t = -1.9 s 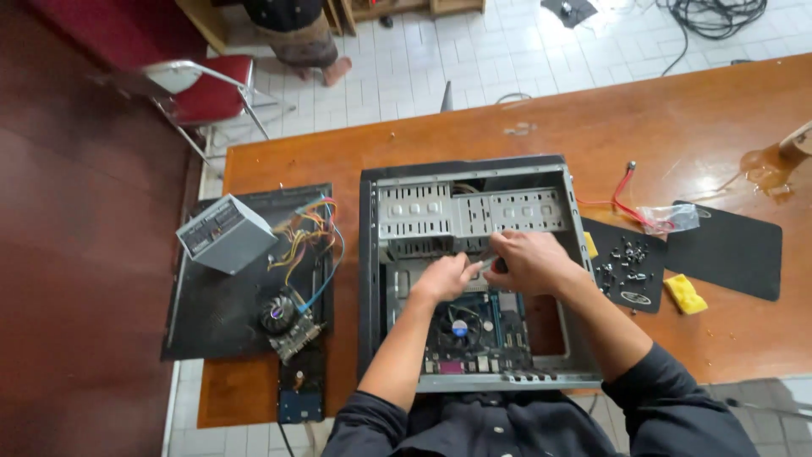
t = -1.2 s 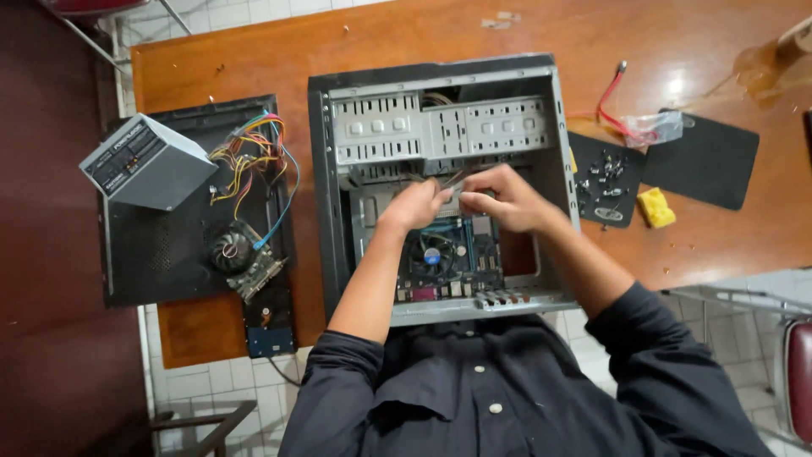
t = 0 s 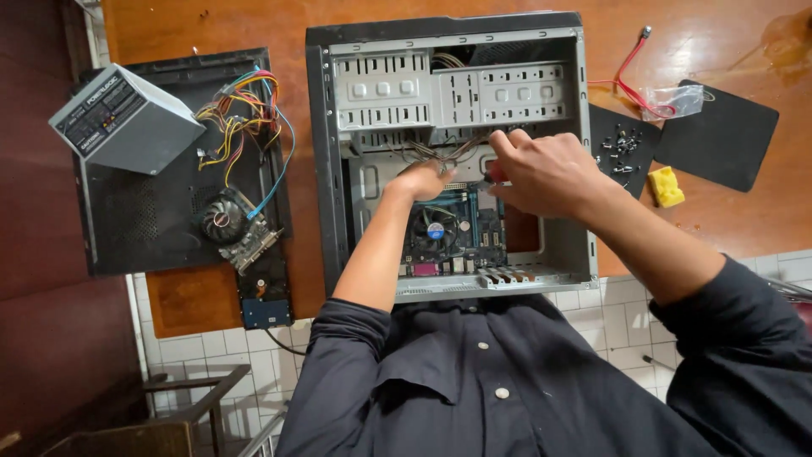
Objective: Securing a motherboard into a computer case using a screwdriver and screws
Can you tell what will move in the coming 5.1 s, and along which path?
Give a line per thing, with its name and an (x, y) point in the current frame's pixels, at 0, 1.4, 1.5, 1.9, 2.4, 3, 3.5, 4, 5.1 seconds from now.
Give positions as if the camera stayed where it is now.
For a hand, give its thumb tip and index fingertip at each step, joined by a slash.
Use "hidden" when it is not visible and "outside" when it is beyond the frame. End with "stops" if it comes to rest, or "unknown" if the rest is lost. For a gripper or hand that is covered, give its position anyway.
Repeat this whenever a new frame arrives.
left hand: (452, 167)/(434, 165) (451, 165)/(435, 164) (450, 165)/(436, 165) (440, 152)/(426, 152) (440, 148)/(430, 163) (444, 149)/(432, 166) (447, 151)/(433, 164) (447, 158)/(434, 163) (448, 159)/(432, 161)
right hand: (496, 190)/(506, 157) (516, 175)/(524, 151) (505, 172)/(528, 157) (523, 154)/(531, 142) (501, 182)/(525, 148) (503, 181)/(522, 148) (498, 152)/(540, 154) (502, 171)/(504, 158) (514, 182)/(517, 152)

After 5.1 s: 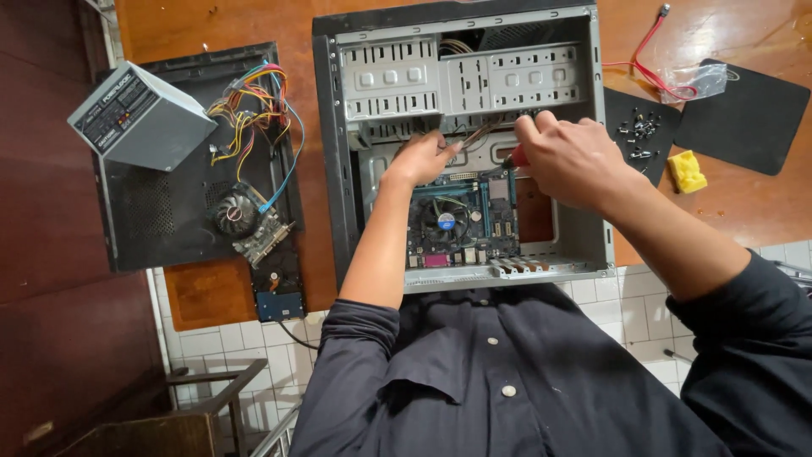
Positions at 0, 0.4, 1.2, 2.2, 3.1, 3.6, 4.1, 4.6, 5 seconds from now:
red-handled screwdriver: (514, 159) (516, 152) (521, 145) (511, 158) (506, 170) (509, 154) (508, 153) (500, 154) (494, 157)
right hand: (527, 169)/(530, 138) (505, 161)/(538, 146) (523, 143)/(548, 127) (507, 170)/(529, 146) (493, 183)/(521, 162) (493, 130)/(484, 147) (495, 125)/(492, 158) (499, 120)/(483, 153) (497, 120)/(485, 154)

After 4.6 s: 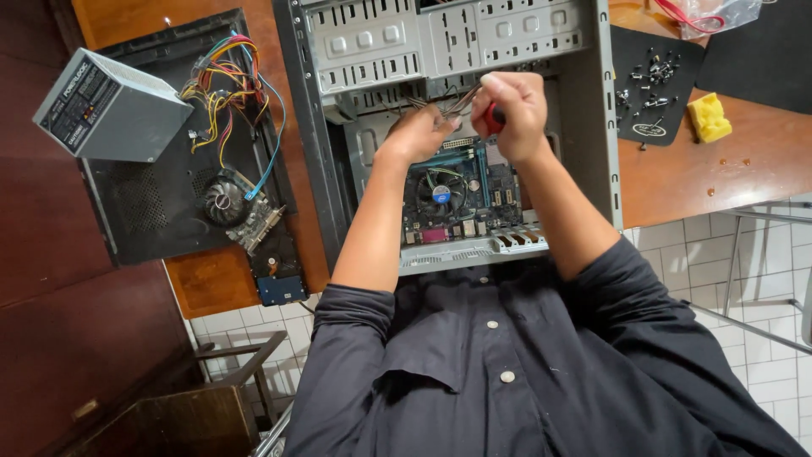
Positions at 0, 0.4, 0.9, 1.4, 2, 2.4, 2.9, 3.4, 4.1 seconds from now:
bundle of thin case wires: (454, 108) (453, 107) (428, 104) (422, 104) (438, 108) stops
left hand: (459, 122)/(441, 133) (460, 122)/(441, 133) (462, 123)/(462, 119) (450, 139)/(451, 134) (462, 132)/(451, 133) (462, 133)/(444, 140) (463, 132)/(444, 137) (463, 132)/(443, 131) (464, 132)/(444, 138)
right hand: (488, 81)/(473, 121) (486, 82)/(476, 122) (474, 124)/(432, 113) (459, 110)/(432, 122) (451, 93)/(453, 123) (465, 81)/(475, 122) (484, 71)/(478, 119) (492, 68)/(480, 118) (488, 63)/(484, 114)

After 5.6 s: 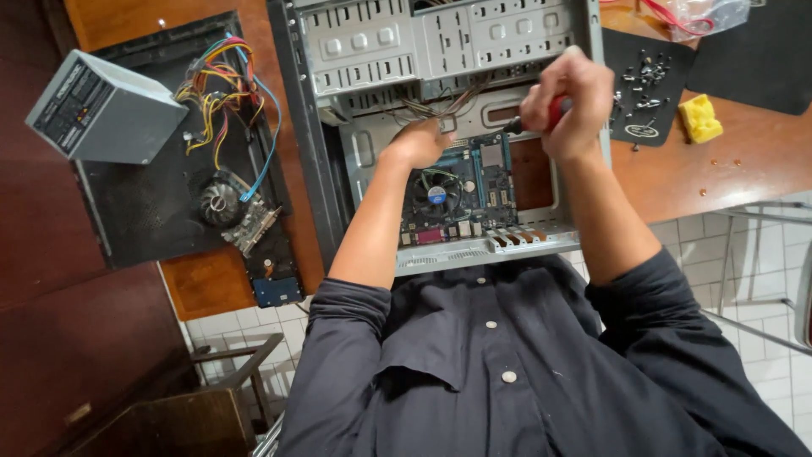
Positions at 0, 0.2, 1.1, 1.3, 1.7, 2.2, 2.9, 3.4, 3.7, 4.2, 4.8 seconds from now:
red-handled screwdriver: (539, 118) (485, 130) (489, 118) (494, 114) (496, 117) (500, 144) (517, 148) (516, 150) (514, 150) (516, 149) (783, 73)
right hand: (575, 59)/(544, 98) (475, 113)/(480, 147) (470, 84)/(478, 125) (474, 82)/(480, 116) (483, 81)/(486, 121) (476, 114)/(475, 134) (502, 107)/(503, 150) (500, 108)/(502, 155) (501, 108)/(502, 157) (507, 104)/(504, 156) outside

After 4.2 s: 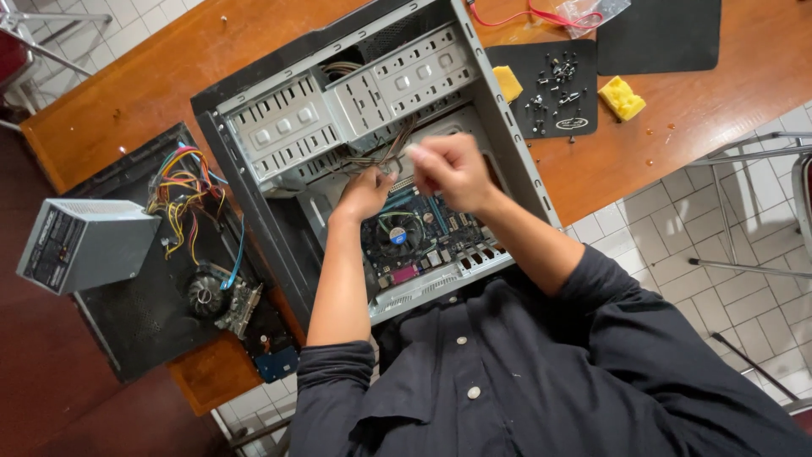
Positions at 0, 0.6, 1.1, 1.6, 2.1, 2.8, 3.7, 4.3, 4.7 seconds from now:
red-handled screwdriver: (430, 182) (647, 52) (613, 103) (632, 95) (637, 93) (653, 91) (538, 128) (519, 140) (511, 141)
small silver screw: hidden hidden hidden (553, 116) (556, 115) (503, 100) (420, 158) (411, 173) (406, 170)
left hand: (394, 171)/(385, 188) (396, 175)/(384, 192) (397, 174)/(386, 190) (396, 175)/(386, 192) (395, 176)/(385, 191) (405, 170)/(387, 164) (424, 172)/(421, 169) stops
right hand: (408, 147)/(423, 190) (748, 1)/(699, 31) (655, 46)/(635, 80) (625, 78)/(637, 82) (636, 74)/(647, 78) (704, 61)/(689, 68) (556, 99)/(563, 99) (527, 113)/(531, 116) (521, 114)/(522, 121)

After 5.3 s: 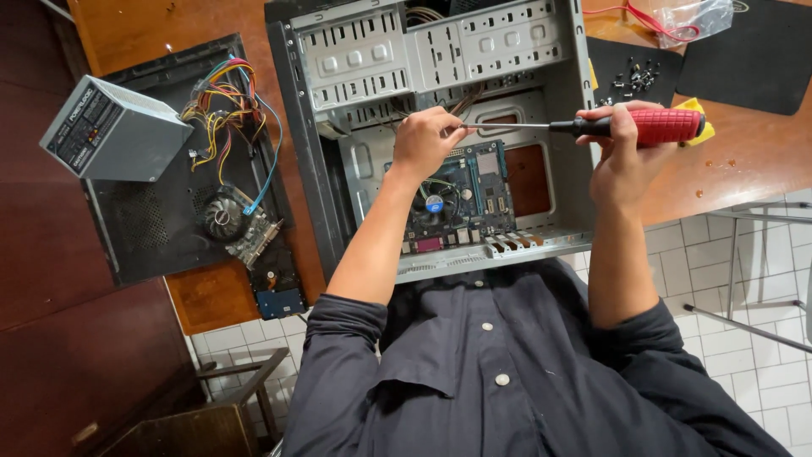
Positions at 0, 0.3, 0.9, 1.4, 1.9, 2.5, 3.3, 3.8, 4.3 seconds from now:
red-handled screwdriver: (589, 126) (588, 127) (583, 130) (586, 131) (584, 131) (593, 124) (595, 128) (504, 116) (593, 180)
small silver screw: (463, 126) (461, 128) (461, 136) (463, 135) (464, 140) (469, 147) (461, 155) (403, 169) (498, 180)
left hand: (472, 131)/(462, 129) (473, 135)/(464, 130) (478, 146)/(459, 142) (479, 146)/(460, 143) (476, 151)/(457, 147) (476, 158)/(458, 155) (469, 171)/(458, 159) (379, 161)/(394, 151) (485, 164)/(476, 150)
right hand: (619, 108)/(621, 108) (617, 108)/(620, 108) (613, 111)/(617, 110) (612, 110)/(614, 112) (608, 109)/(615, 110) (614, 103)/(625, 103) (622, 104)/(626, 111) (505, 95)/(520, 80) (591, 176)/(615, 154)

